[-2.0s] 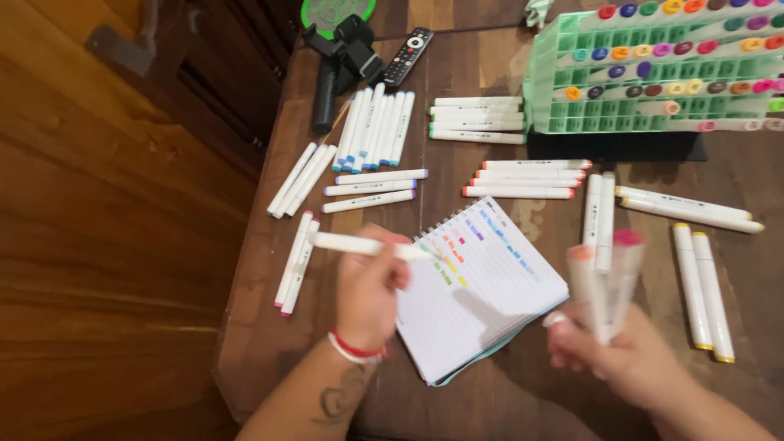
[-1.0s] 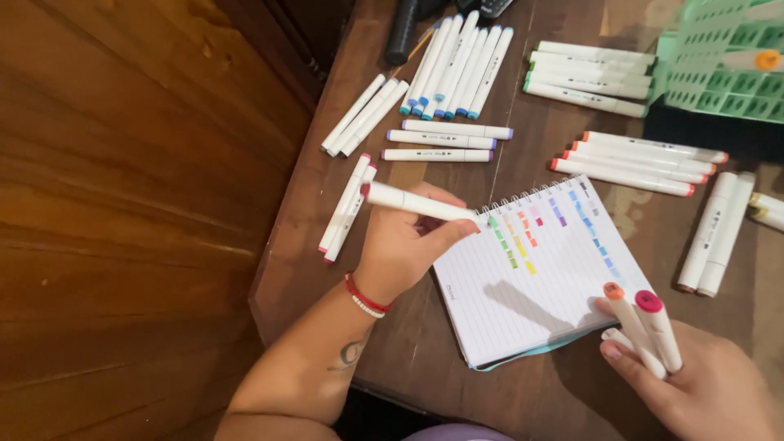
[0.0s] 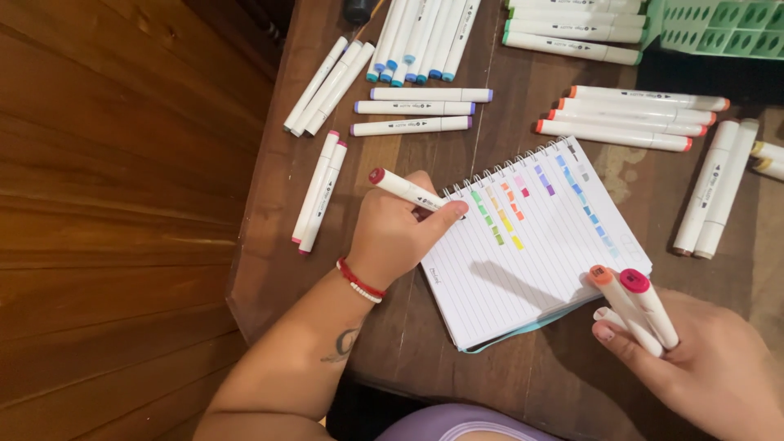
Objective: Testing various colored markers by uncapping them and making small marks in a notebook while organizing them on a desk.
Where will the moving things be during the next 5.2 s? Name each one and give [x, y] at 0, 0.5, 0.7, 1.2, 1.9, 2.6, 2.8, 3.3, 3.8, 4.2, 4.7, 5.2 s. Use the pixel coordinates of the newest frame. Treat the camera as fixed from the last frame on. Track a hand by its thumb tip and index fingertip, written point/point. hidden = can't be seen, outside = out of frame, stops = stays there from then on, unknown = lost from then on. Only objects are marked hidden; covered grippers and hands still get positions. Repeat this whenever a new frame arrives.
white marker with dark red ends: [419, 196] [398, 183] [397, 191] [513, 292] [531, 295] [551, 292] [604, 239] [756, 196] [763, 192] stops
white marker with orange ends: [627, 311] [634, 309] [668, 305] [609, 303] [605, 314] outside outside outside outside [663, 226] [614, 286] [606, 313]
white marker with bright pink ends: [652, 310] [659, 307] [708, 299] [654, 295] [646, 313] outside outside outside outside outside [743, 251] [752, 257]
left hand: [460, 208]/[423, 220] [446, 187]/[420, 213] [453, 200]/[446, 200] [561, 329]/[568, 315] [580, 330]/[573, 327] [595, 314]/[583, 322] [650, 249]/[610, 264] [757, 185]/[758, 144] outside [701, 268]/[718, 228] [587, 302]/[598, 261] [572, 339]/[578, 330]
right hand: [606, 331]/[591, 280] [609, 328]/[596, 282] [612, 329]/[605, 326] [586, 344]/[583, 358] [567, 351]/[572, 368] [741, 271]/[742, 283] outside outside outside/[741, 247] [699, 289]/[658, 285] [679, 278]/[659, 345] [697, 269]/[638, 337]

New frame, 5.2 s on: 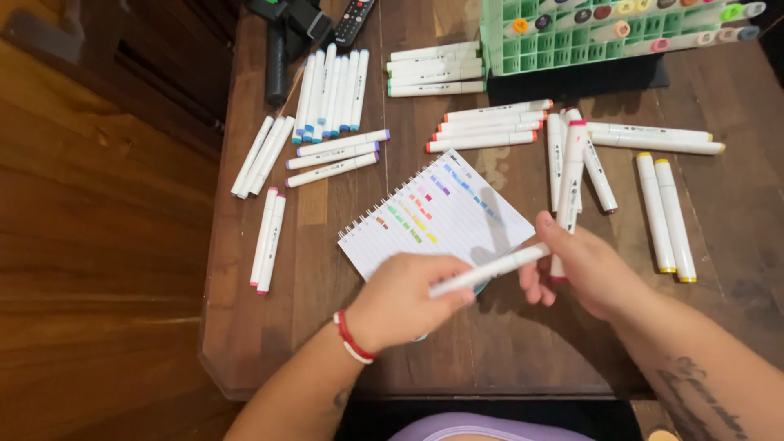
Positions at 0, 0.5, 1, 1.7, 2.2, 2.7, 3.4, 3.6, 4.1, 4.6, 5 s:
white marker with orange ends: [490, 269] [448, 305] [433, 307] [332, 227] [369, 224] [385, 224] [358, 213] [386, 226] [439, 265] [415, 199] [503, 111]
white marker with bright pink ends: [568, 200] [509, 250] [513, 261] [583, 205] [580, 213] [550, 224] [557, 217] [544, 220] [508, 254] [534, 192] [620, 154]
left hand: [467, 295]/[474, 289] [483, 328]/[479, 316] [464, 319]/[460, 313] [350, 216]/[332, 221] [399, 202]/[403, 207] [415, 217]/[406, 221] [389, 201]/[381, 203] [404, 213]/[407, 221] [463, 264]/[462, 263] [442, 203]/[427, 188] [500, 123]/[481, 119]
right hand: [540, 219]/[523, 284] [497, 301]/[499, 342] [485, 307]/[506, 347] [539, 234]/[547, 273] [531, 245]/[505, 261] [508, 256]/[481, 246] [509, 254]/[498, 269] [508, 251]/[488, 251] [491, 277]/[469, 279] [527, 221]/[500, 224] [636, 164]/[565, 189]

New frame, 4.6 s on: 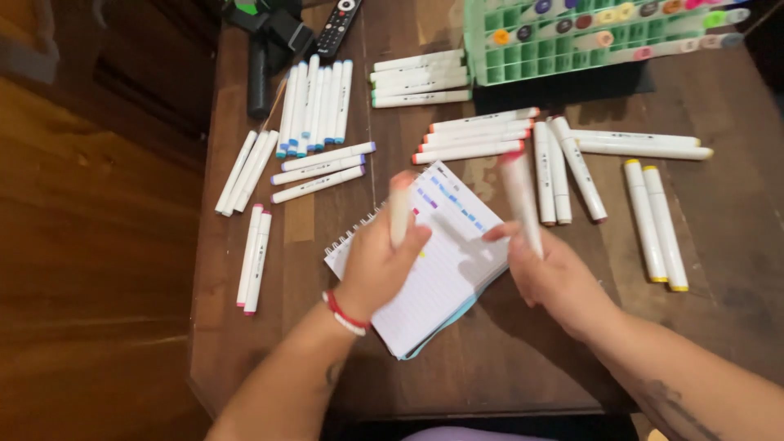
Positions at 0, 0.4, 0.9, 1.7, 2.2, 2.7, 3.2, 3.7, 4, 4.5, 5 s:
white marker with orange ends: [401, 217] [488, 122] [503, 120] [477, 133] stops
white marker with bright pink ends: [523, 206] [609, 166] [550, 180] [477, 264] [459, 286] [440, 289] [441, 275] [420, 311] [419, 305] [427, 286] [443, 301]
left hand: [428, 222]/[413, 205] [487, 134]/[467, 131] [495, 137]/[492, 134] [421, 277]/[423, 227] [405, 280]/[412, 257] [391, 250]/[394, 274] [394, 255]/[395, 257] [456, 325]/[460, 309] [448, 315]/[456, 304] [428, 292]/[420, 276] [442, 294]/[432, 288]
right hand: [516, 237]/[490, 238] [625, 177]/[554, 202] [558, 195]/[522, 217] [509, 267]/[495, 313] [494, 287]/[484, 324] [478, 292]/[455, 317] [489, 270]/[454, 301] [481, 309]/[493, 347] [484, 307]/[500, 347] [482, 291]/[453, 282] [470, 316]/[447, 287]

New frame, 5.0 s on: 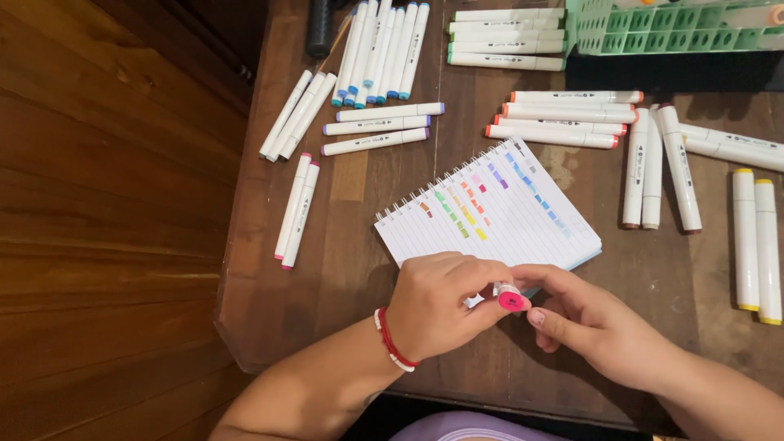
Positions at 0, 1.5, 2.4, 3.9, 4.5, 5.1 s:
white marker with bright pink ends: [510, 296] [496, 290] [503, 301] [448, 203] [472, 254] [487, 294]
left hand: [521, 293]/[510, 284] [518, 307]/[516, 287] [534, 317]/[525, 295] [483, 206]/[484, 202] [507, 265]/[513, 255] [521, 321]/[532, 312]
right hand: [531, 316]/[505, 279] [556, 310]/[553, 288] [546, 315]/[543, 290] [528, 341]/[517, 275] [556, 304]/[567, 221] [542, 350]/[552, 278]

